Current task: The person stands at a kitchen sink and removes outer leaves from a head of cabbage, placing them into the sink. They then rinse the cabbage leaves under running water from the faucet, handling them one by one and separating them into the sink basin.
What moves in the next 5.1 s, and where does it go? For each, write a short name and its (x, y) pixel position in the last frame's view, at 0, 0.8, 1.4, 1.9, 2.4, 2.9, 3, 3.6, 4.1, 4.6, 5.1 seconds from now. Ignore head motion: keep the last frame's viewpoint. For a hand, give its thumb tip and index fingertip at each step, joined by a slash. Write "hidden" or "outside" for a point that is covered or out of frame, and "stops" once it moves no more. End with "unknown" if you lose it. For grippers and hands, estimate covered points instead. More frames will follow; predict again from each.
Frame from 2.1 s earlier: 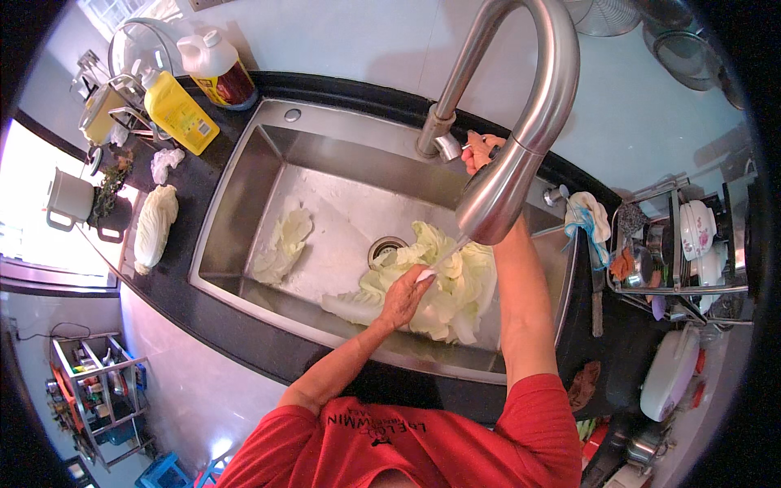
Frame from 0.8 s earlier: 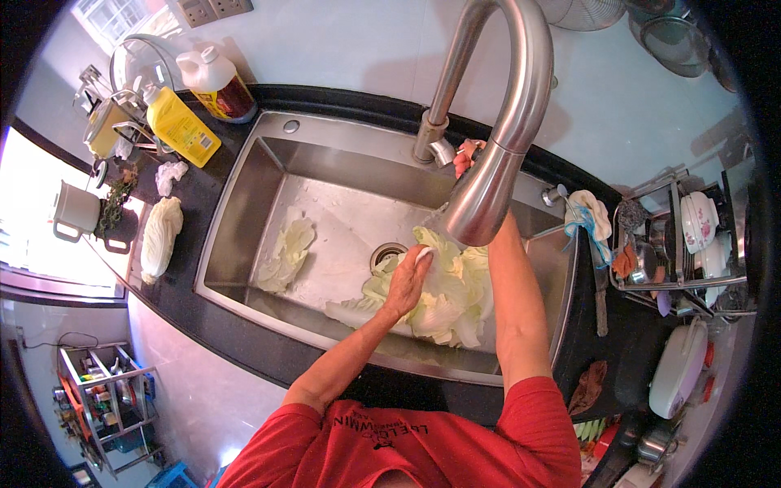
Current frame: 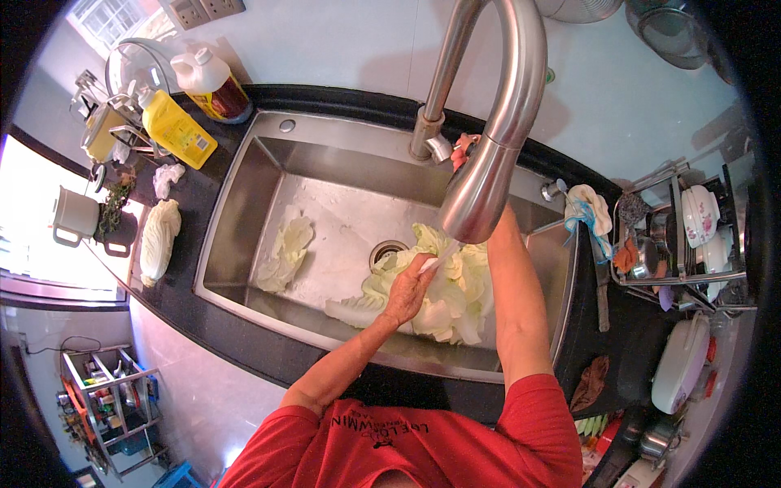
small white cabbage leaf: (427, 266) (421, 253) (428, 262) (428, 261) (428, 261) (429, 259) (429, 259) (431, 250) (431, 254) (430, 250) (427, 242)
left hand: (433, 269)/(433, 260) (427, 256)/(428, 250) (434, 265)/(433, 256) (434, 265)/(433, 256) (434, 265)/(433, 257) (436, 264)/(434, 256) (436, 264)/(434, 256) (435, 254)/(434, 245) (439, 257)/(444, 258) (436, 256)/(441, 252) (426, 242)/(416, 238)
right hand: (467, 135)/(462, 149) (467, 134)/(464, 150) (468, 134)/(461, 148) (463, 133)/(458, 146) (464, 134)/(460, 149) (463, 134)/(461, 149) (464, 133)/(461, 148) (462, 135)/(459, 147) (435, 229)/(432, 237) (432, 233)/(426, 231) (434, 235)/(422, 236)

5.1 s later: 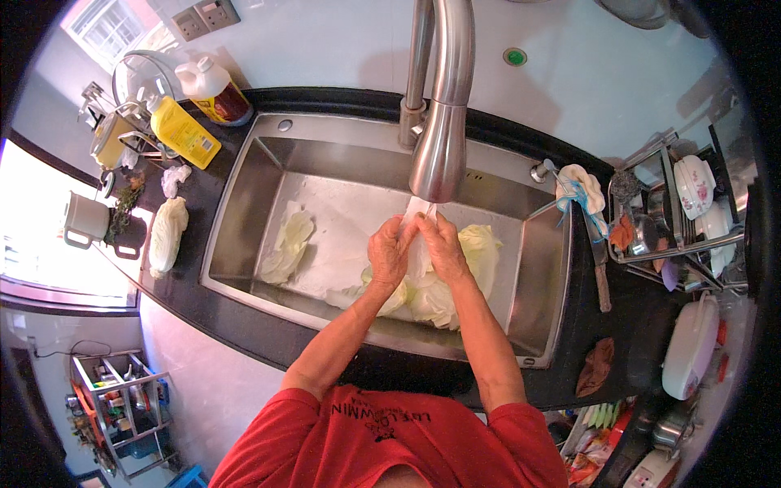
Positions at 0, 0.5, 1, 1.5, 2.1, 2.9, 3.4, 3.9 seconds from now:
small white cabbage leaf: (417, 224) (410, 226) (396, 221) (407, 226) (431, 237) (418, 227) (444, 232) (330, 240)
large pale green cabbage leaf: (349, 296) (349, 296) (349, 296) (349, 296) (349, 296) (349, 296) (349, 296) (367, 295)
left hand: (417, 225)/(408, 223) (408, 232)/(411, 231) (399, 220)/(412, 216) (399, 219)/(411, 212) (427, 202)/(431, 203) (418, 217)/(426, 212) (441, 235)/(447, 212) (335, 236)/(333, 223)
right hand: (422, 215)/(412, 219) (431, 207)/(425, 195) (409, 238)/(411, 204) (419, 228)/(420, 205) (425, 260)/(432, 246) (436, 239)/(443, 226) (439, 262)/(441, 248) (405, 302)/(396, 297)

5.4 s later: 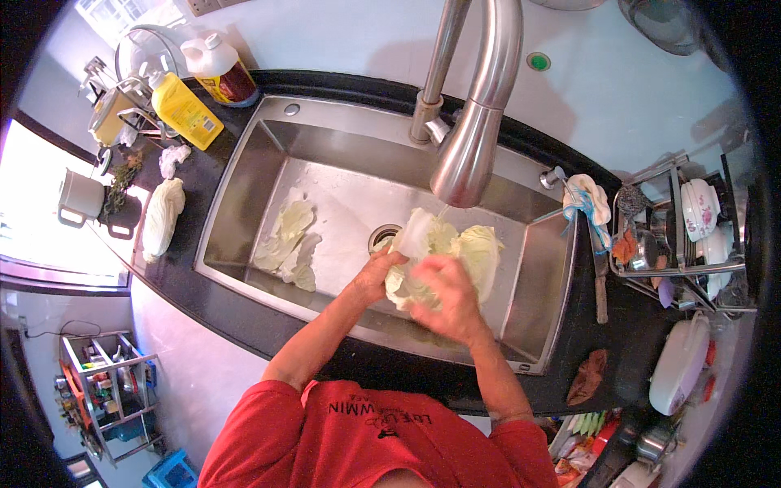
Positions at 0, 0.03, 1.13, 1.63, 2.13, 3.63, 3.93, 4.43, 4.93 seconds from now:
large pale green cabbage leaf: (411, 259) (413, 262) (408, 286) (430, 253) (424, 251) (422, 213) (378, 225) (394, 223) (416, 232)
left hand: (409, 258)/(417, 248) (409, 257)/(417, 247) (413, 244)/(416, 251) (414, 244)/(408, 238) (408, 234)/(406, 229) (429, 244)/(409, 207) (435, 236)/(425, 209) (418, 222)/(412, 202) (369, 208)/(409, 202)
right hand: (412, 304)/(418, 271) (422, 286)/(432, 253) (424, 222)/(417, 216) (460, 199)/(460, 189) (441, 212)/(442, 214) (486, 214)/(462, 198) (445, 219)/(427, 213) (404, 239)/(415, 209) (439, 207)/(442, 194)

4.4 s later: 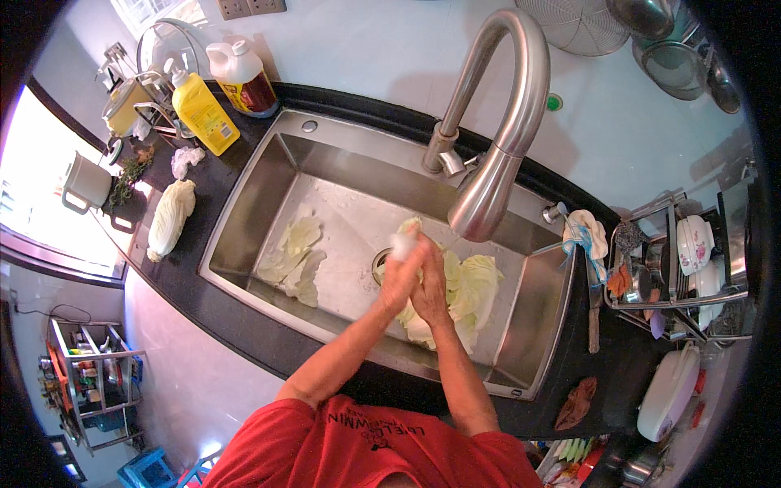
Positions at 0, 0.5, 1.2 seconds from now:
left hand: (425, 249)/(421, 229) (379, 232)/(417, 229) (429, 250)/(427, 237)
right hand: (410, 264)/(423, 236) (446, 236)/(449, 223) (461, 254)/(462, 240)

